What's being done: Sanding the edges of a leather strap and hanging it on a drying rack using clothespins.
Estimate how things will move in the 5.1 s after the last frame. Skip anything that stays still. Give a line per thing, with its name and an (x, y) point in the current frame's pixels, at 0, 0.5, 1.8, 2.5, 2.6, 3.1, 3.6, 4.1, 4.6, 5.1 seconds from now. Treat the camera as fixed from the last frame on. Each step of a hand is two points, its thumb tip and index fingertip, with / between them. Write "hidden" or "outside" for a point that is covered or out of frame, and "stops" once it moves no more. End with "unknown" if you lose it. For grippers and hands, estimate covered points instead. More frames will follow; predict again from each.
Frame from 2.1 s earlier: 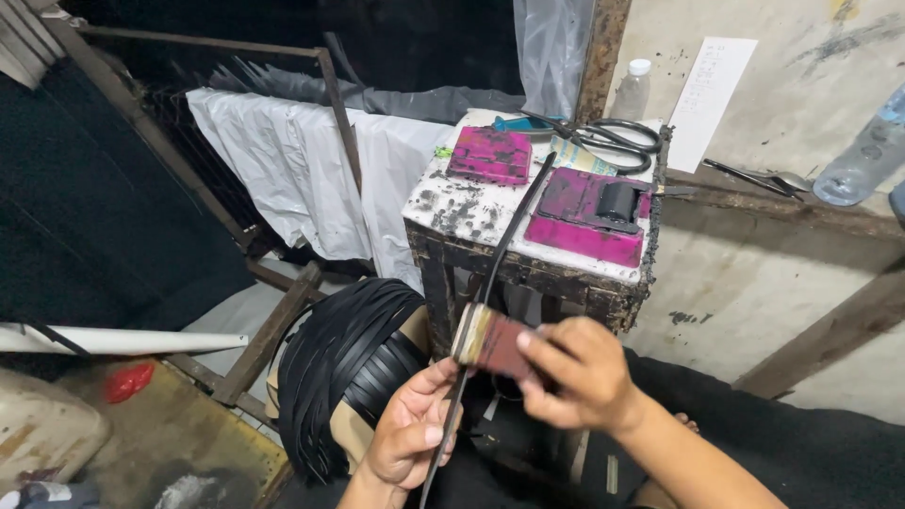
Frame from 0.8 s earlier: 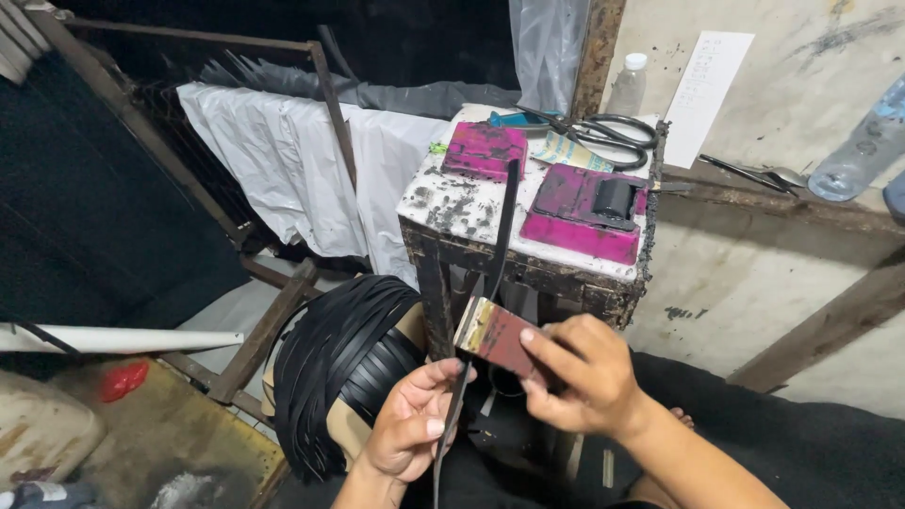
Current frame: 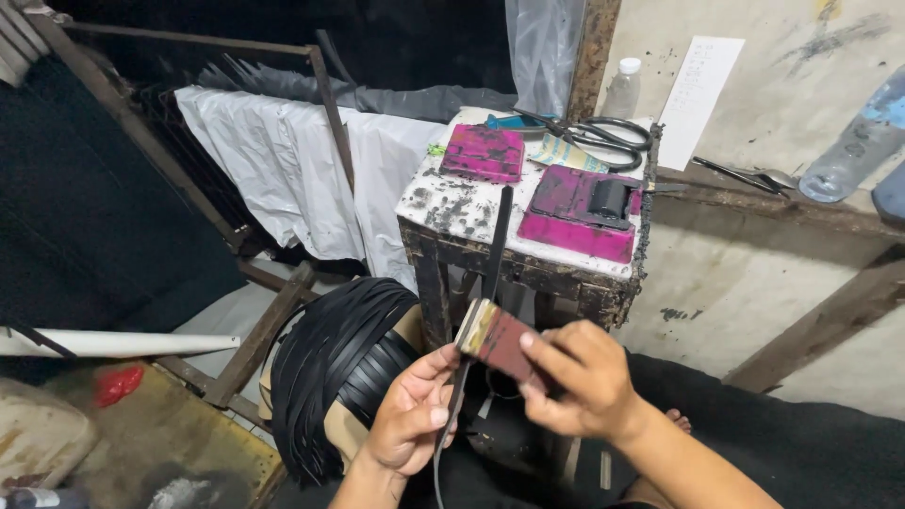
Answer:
black leather strap: (461, 379) (461, 367) (466, 381) (460, 392) (446, 424) (463, 373) (467, 409) (476, 371) (459, 423) (462, 417)
reddish-brown sanding block: (505, 344) (474, 413) (508, 339) (510, 331) (481, 388) (474, 421) (518, 333) (483, 415) (520, 342) (536, 319)
left hand: (445, 411)/(469, 350) (436, 418)/(456, 357) (447, 414)/(469, 356) (444, 416)/(469, 353) (443, 411)/(463, 349) (453, 388)/(461, 357) (453, 426)/(475, 353) (455, 408)/(469, 364) (457, 425)/(483, 362) (454, 442)/(483, 378)
right hand: (522, 396)/(519, 356) (508, 427)/(498, 390) (532, 375)/(532, 337) (527, 388)/(525, 348) (516, 419)/(509, 375) (518, 439)/(503, 400) (538, 391)/(534, 348) (528, 429)/(517, 391) (540, 396)/(538, 356) (558, 377)/(562, 334)

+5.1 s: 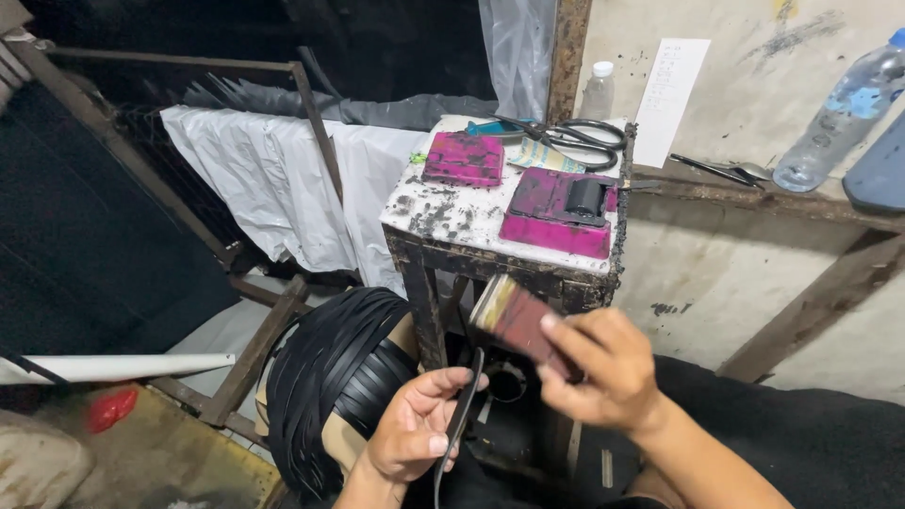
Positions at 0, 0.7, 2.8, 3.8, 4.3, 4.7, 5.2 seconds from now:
black leather strap: (455, 424) (440, 397) (445, 304) (483, 268) (400, 210) (415, 118) (465, 83)
reddish-brown sanding block: (522, 322) (581, 371) (569, 136) stops
left hand: (448, 449)/(474, 384) (439, 418)/(443, 354) (394, 468)/(411, 382) (443, 290)/(462, 307) (354, 225)/(364, 228) (382, 115)/(381, 116) (450, 84)/(448, 86)
right hand: (546, 378)/(547, 336) (621, 403)/(596, 346) (453, 210)/(487, 230) (572, 215)/(579, 231) (611, 181)/(646, 205) (617, 197)/(612, 199) (599, 176)/(598, 161)

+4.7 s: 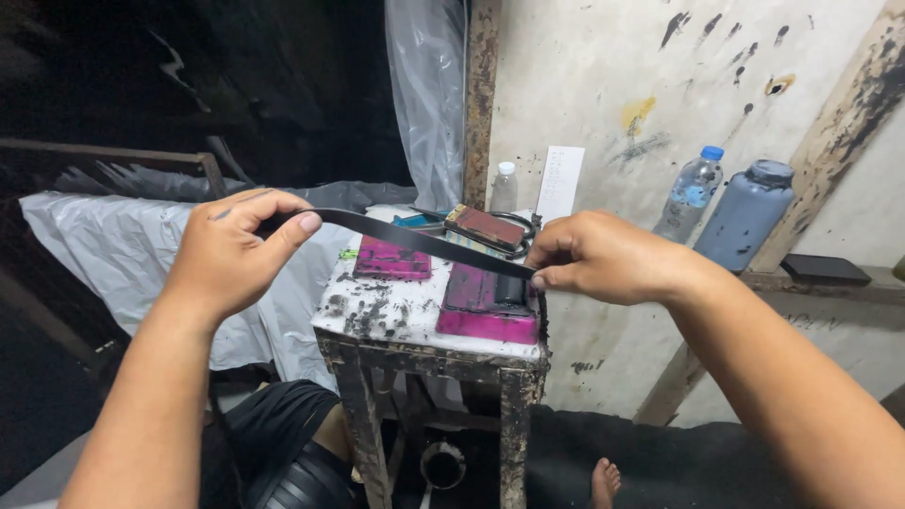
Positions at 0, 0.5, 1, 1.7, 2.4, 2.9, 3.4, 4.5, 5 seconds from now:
black leather strap: (346, 219) (392, 187) (395, 196) (351, 200) (318, 230) (366, 279) (333, 280) (344, 279) (498, 283)
left hand: (312, 217)/(310, 217) (380, 191)/(377, 192) (390, 196)/(387, 196) (338, 199)/(335, 198) (282, 232)/(277, 231) (327, 270)/(327, 256) (471, 280)/(477, 273) (482, 284)/(484, 280) (481, 285)/(481, 282)
right hand: (535, 282)/(530, 283) (516, 262)/(514, 248) (506, 268)/(505, 262) (507, 265)/(500, 254) (492, 276)/(485, 266) (493, 278)/(487, 275) (502, 278)/(495, 278) (549, 280)/(548, 282) (593, 285)/(593, 288)

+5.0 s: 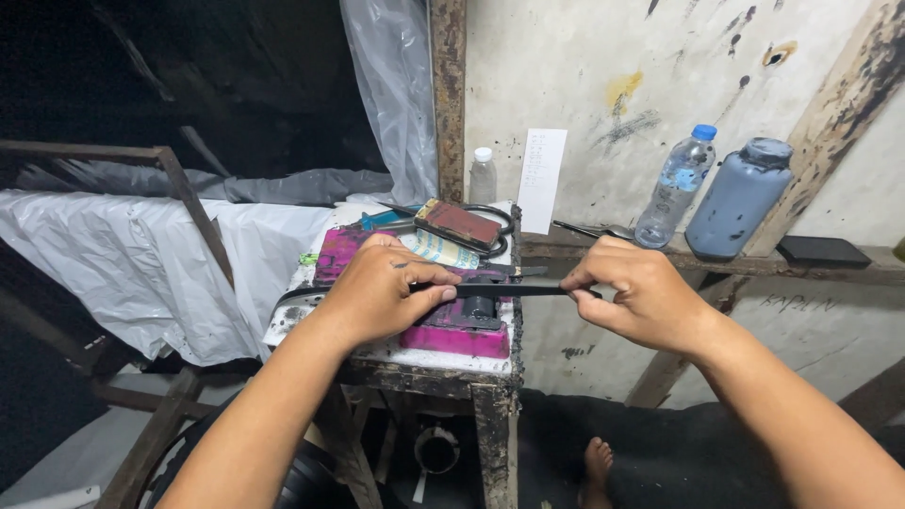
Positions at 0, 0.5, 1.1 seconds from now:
black leather strap: (467, 290) (477, 292) (497, 293)
right hand: (569, 290)/(570, 293) (637, 301)/(633, 300) (732, 317)/(730, 314)

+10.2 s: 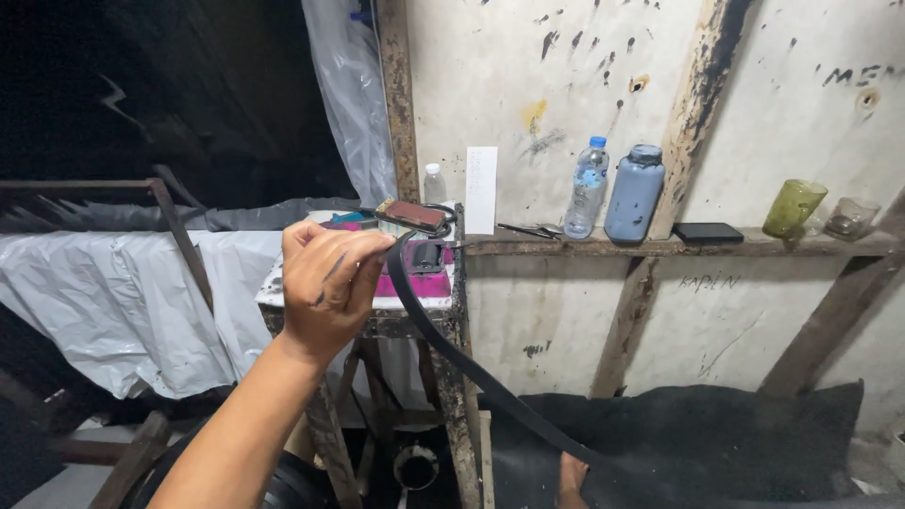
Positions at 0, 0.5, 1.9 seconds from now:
black leather strap: (509, 403) (639, 484) (889, 257)
left hand: (383, 245)/(392, 243) (399, 236)/(406, 237) outside

